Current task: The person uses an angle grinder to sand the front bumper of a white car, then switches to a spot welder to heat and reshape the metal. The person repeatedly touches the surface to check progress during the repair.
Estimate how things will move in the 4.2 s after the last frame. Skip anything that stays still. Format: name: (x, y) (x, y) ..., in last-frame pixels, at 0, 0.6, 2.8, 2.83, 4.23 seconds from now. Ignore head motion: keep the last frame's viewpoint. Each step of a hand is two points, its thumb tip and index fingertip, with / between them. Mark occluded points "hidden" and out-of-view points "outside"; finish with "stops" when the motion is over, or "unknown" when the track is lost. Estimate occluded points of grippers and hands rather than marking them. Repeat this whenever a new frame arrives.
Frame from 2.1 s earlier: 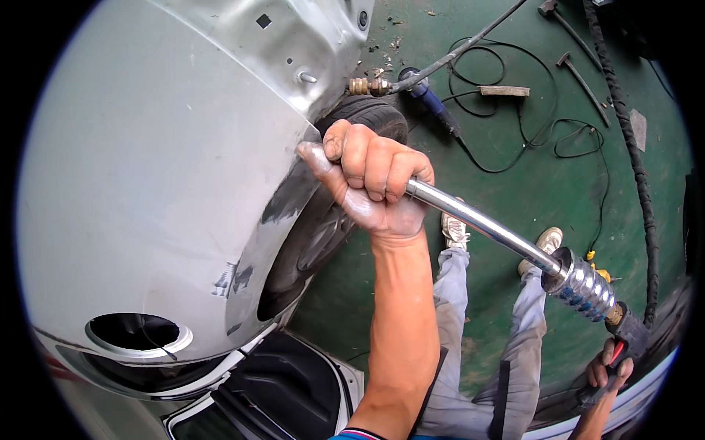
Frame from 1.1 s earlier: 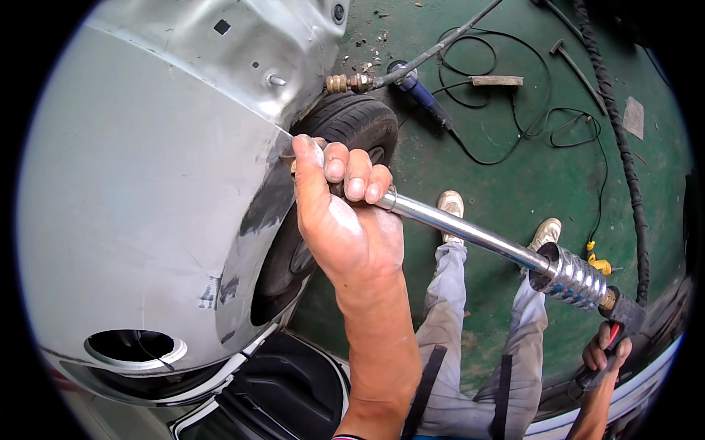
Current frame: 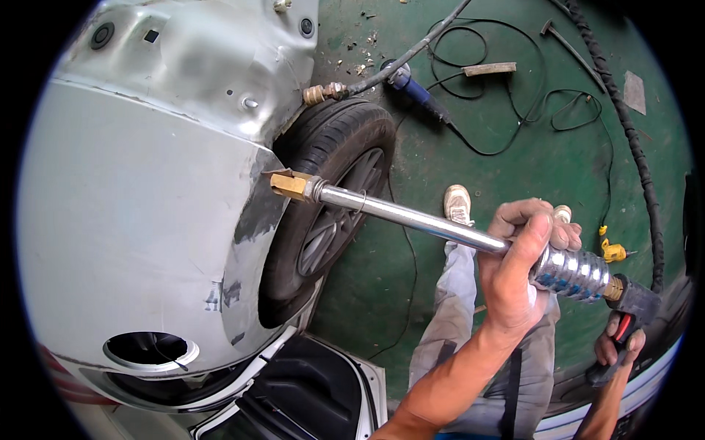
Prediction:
spot welder gun with slide hammer: (479, 240) (488, 233) (470, 228) (464, 225) (500, 177)
left hand: (540, 226)/(546, 205) (254, 169)/(289, 156) (519, 207)/(545, 203) (503, 197)/(532, 194) (558, 220)/(575, 221)
right hand: (634, 339)/(614, 325) (635, 341)/(616, 330) (635, 341)/(620, 328) (633, 345)/(619, 330) (656, 324)/(641, 309)

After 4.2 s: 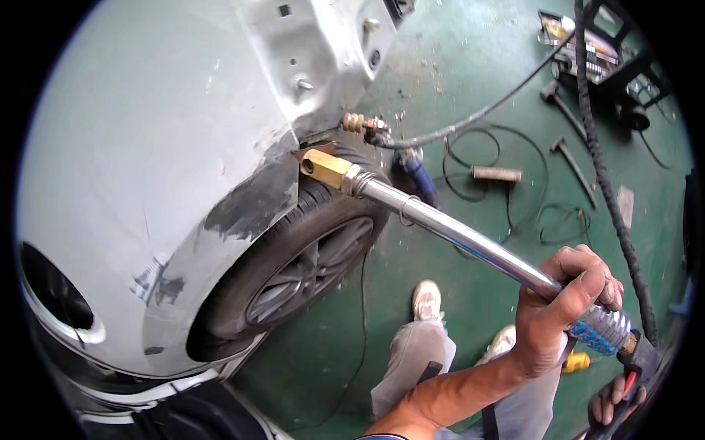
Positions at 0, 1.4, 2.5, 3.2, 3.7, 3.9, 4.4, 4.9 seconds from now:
spot welder gun with slide hammer: (507, 262) (549, 208) (553, 238) (544, 228) (544, 227) (547, 230) (541, 169) (548, 200)
left hand: (589, 283)/(598, 287) (585, 237)/(602, 242) (315, 117)/(348, 137) (319, 136)/(332, 152) (321, 131)/(330, 140) (318, 129)/(332, 142) (567, 229)/(582, 225) (597, 239)/(616, 219)
right hand: (642, 392)/(627, 384) (664, 348)/(644, 335) (644, 367)/(641, 342) (640, 345)/(639, 313) (641, 344)/(639, 310) (643, 347)/(641, 314) (647, 338)/(642, 310) (647, 338)/(643, 309)

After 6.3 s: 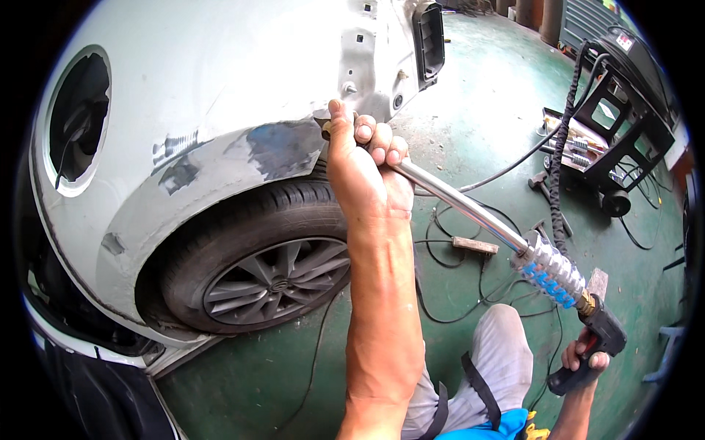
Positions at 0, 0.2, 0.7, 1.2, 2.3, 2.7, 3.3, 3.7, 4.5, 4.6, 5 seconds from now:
spot welder gun with slide hammer: (493, 223) (487, 220) (490, 223) (493, 219) (494, 204) (494, 205) (500, 224) (476, 257) (461, 250) stops
right hand: (593, 363)/(587, 329) (592, 359)/(585, 325) (591, 359)/(584, 333) (597, 354)/(586, 328) (613, 355)/(607, 318) (615, 352)/(606, 321) (608, 375)/(603, 338) (573, 370)/(561, 348) (564, 359)/(551, 341) (563, 359)/(550, 342) (558, 364)/(548, 336)

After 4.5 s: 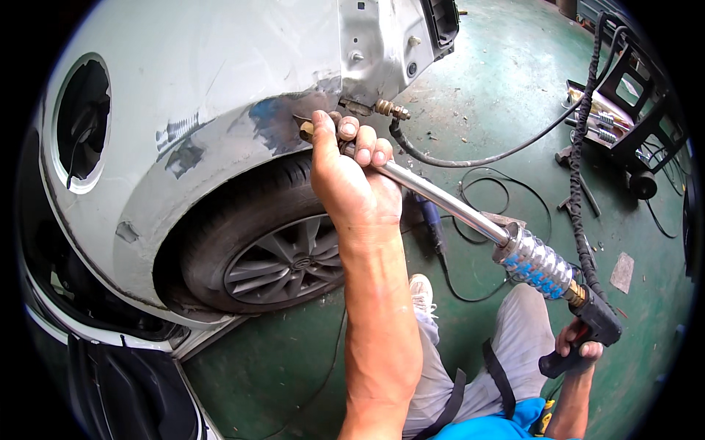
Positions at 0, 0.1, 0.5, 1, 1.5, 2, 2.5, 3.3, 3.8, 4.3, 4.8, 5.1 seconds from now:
spot welder gun with slide hammer: (483, 224) (481, 224) (483, 227) (464, 212) (472, 215) (480, 230) (480, 238) (470, 226) (457, 225) (459, 221) (468, 223) (466, 239)
left hand: (313, 114)/(335, 125) (313, 115)/(335, 125) (314, 117)/(336, 120) (502, 206)/(516, 217) (484, 197)/(509, 204) (283, 132)/(311, 118) (294, 126)/(327, 128) (292, 115)/(318, 123) (429, 152)/(448, 161) (500, 201)/(503, 203) (341, 154)/(388, 140) (275, 142)/(299, 127)
right hand: (586, 350)/(575, 328) (586, 350)/(574, 329) (580, 355)/(573, 323) (580, 354)/(571, 324) (583, 350)/(574, 324) (578, 371)/(571, 344) (572, 362)/(563, 339) (574, 350)/(566, 324) (578, 349)/(565, 321) (573, 348)/(562, 326) (572, 351)/(562, 326) (564, 376)/(560, 349)

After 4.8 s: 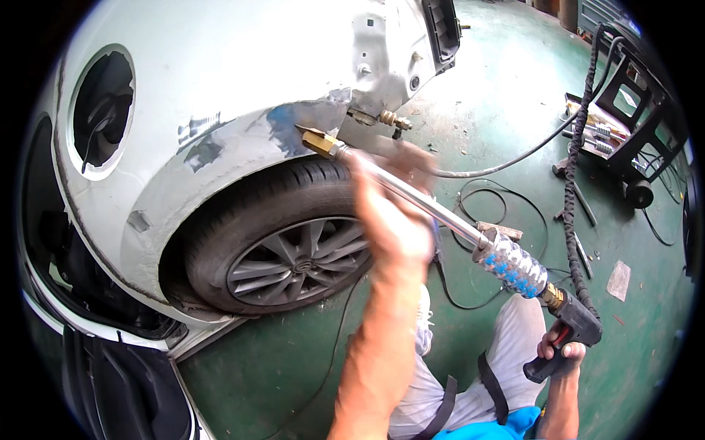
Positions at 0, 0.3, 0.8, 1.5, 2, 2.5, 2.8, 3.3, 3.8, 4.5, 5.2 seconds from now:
left hand: (348, 159)/(390, 147) (288, 145)/(312, 132) (327, 123)/(347, 122) (327, 117)/(345, 117) (385, 137)/(405, 136) (502, 206)/(505, 200) (498, 207)/(503, 201) (296, 128)/(325, 118) (302, 132)/(337, 133) (322, 115)/(349, 128) (321, 123)/(348, 130)
right hand: (567, 351)/(557, 327) (560, 376)/(555, 350) (568, 362)/(559, 337) (565, 356)/(558, 335) (558, 357)/(550, 323) (560, 353)/(552, 323) (559, 353)/(552, 328) (562, 368)/(560, 336) (563, 362)/(556, 332) (564, 350)/(554, 328) (565, 345)/(555, 325)

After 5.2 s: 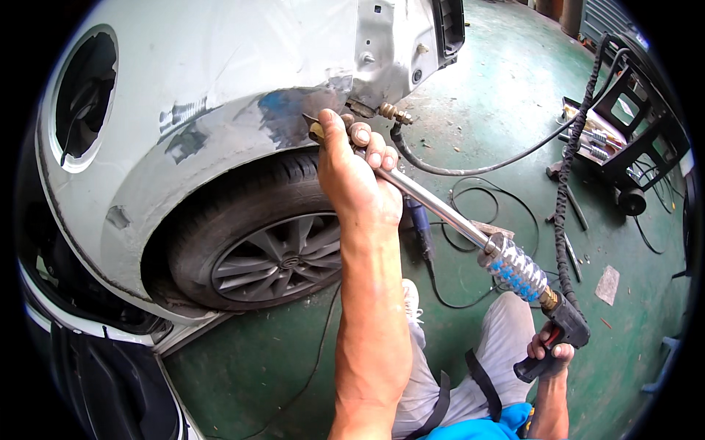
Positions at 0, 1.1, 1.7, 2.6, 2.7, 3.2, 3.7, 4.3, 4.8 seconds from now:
spot welder gun with slide hammer: (466, 228) (469, 231) (462, 243) (463, 231) (465, 231) (462, 232) (463, 234) (467, 229) (467, 240)
left hand: (319, 112)/(348, 121) (470, 180)/(477, 189) (508, 231)/(508, 232) (454, 188)/(461, 203) (455, 187)/(463, 204) (452, 189)/(462, 205) (495, 217)/(495, 220) (361, 152)/(391, 151) (315, 133)/(353, 136)
right hand: (557, 350)/(548, 330) (555, 349)/(543, 323) (563, 352)/(552, 333) (544, 349)/(532, 332) (545, 350)/(533, 332) (544, 351)/(534, 333) (546, 351)/(534, 329) (548, 347)/(537, 327) (557, 355)/(546, 335)

